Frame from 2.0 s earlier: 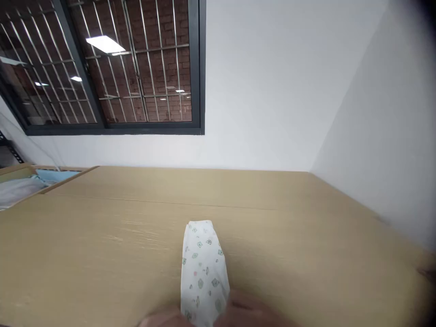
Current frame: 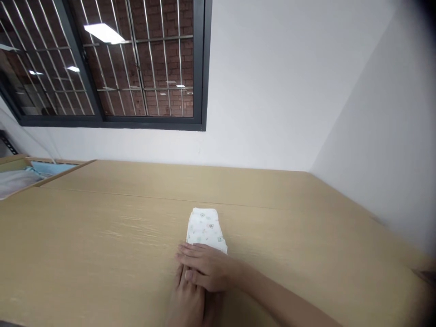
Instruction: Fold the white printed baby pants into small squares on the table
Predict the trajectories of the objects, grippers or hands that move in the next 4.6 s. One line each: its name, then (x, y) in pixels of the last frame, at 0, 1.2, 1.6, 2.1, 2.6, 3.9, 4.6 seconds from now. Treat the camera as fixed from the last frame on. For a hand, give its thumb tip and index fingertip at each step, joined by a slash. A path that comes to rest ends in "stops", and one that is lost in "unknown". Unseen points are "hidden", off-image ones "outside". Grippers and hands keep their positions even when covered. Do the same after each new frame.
white printed baby pants: (206, 234) (204, 238) (204, 235) (196, 235) (199, 226) stops
left hand: (215, 292)/(207, 265) (196, 277)/(202, 258) (189, 259)/(195, 261) (182, 256)/(182, 250) (186, 223)/(186, 214) (205, 239)/(199, 217) (191, 221)/(192, 222)
right hand: (187, 278)/(174, 257) (203, 212)/(200, 200) (214, 266)/(208, 247) (212, 246)/(206, 246) (212, 216)/(212, 212) (208, 238)/(203, 219) (208, 215)/(208, 214)

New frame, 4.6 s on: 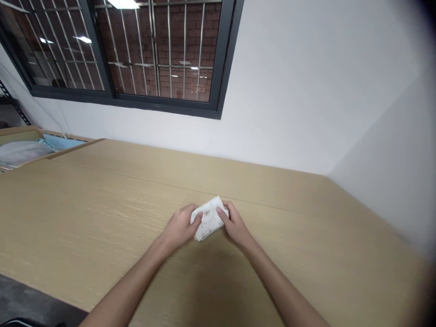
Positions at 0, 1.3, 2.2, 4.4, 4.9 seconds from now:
white printed baby pants: (209, 218) (204, 216) (206, 222) hidden (62, 300)
left hand: (199, 212)/(200, 213) (209, 254)/(213, 235) (195, 220)/(190, 224) unknown
right hand: (218, 209)/(216, 207) (199, 234)/(185, 228) (217, 204)/(211, 200) unknown

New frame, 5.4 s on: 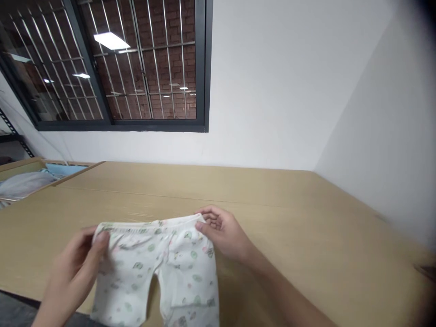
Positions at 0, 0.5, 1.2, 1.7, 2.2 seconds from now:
white printed baby pants: (158, 263) (205, 253) (205, 238) (212, 244) (204, 238)
left hand: (105, 238)/(107, 235) (179, 211)/(175, 216) (186, 202)/(183, 203) (215, 223)/(214, 226) (271, 320)/(266, 313)
right hand: (196, 223)/(195, 216) (226, 209)/(225, 209) (226, 203)/(224, 203) stops

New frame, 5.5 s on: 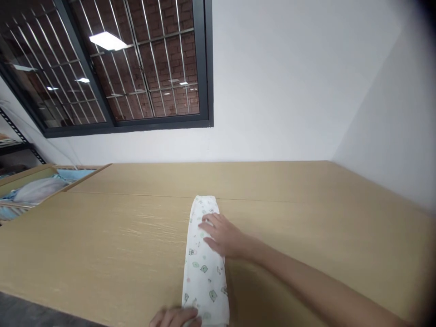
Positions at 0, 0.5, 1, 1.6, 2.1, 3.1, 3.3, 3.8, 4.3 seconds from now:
white printed baby pants: (205, 257) (208, 265) (212, 259) (209, 237) (209, 233) (209, 241) (209, 239) (209, 237) (206, 222)
right hand: (206, 238)/(198, 230) outside (238, 303)/(227, 293) (217, 210)/(211, 208) (188, 293)/(171, 270) (196, 216)/(191, 206) (200, 208)/(197, 195) (222, 263)/(216, 242) (217, 218)/(214, 219)

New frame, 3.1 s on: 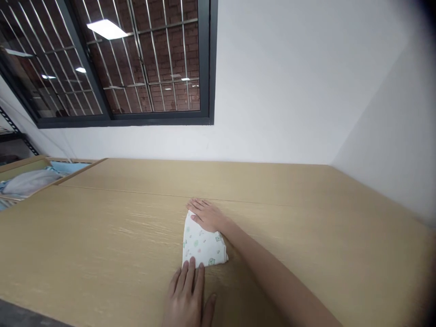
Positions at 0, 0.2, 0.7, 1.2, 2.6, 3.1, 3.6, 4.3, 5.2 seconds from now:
white printed baby pants: (203, 243) (203, 240) (204, 239) (201, 223) (201, 219) (203, 220) (204, 215) (208, 228) (204, 229)
left hand: (205, 290)/(203, 266) (203, 287)/(203, 266) (185, 265)/(194, 261) (190, 228)/(190, 227) (206, 226)/(193, 210) (206, 233)/(199, 210) (196, 225)/(201, 212) (199, 233)/(200, 221) (225, 268)/(218, 245)
right hand: (192, 216)/(187, 205) (196, 208)/(194, 195) (216, 267)/(211, 245) (212, 220)/(209, 220) (206, 224)/(202, 209) (208, 231)/(206, 209) (215, 222)/(208, 213) (215, 213)/(219, 208) (203, 232)/(193, 223)

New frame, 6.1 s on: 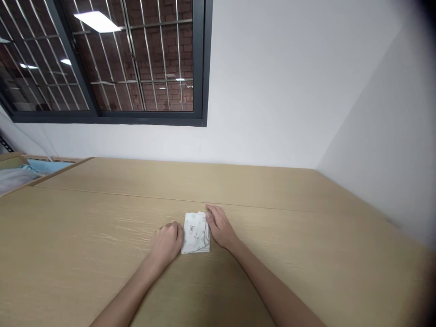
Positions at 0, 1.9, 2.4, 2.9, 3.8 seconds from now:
white printed baby pants: (196, 233) outside outside (146, 322) (199, 248)
right hand: (209, 214)/(204, 206) outside unknown

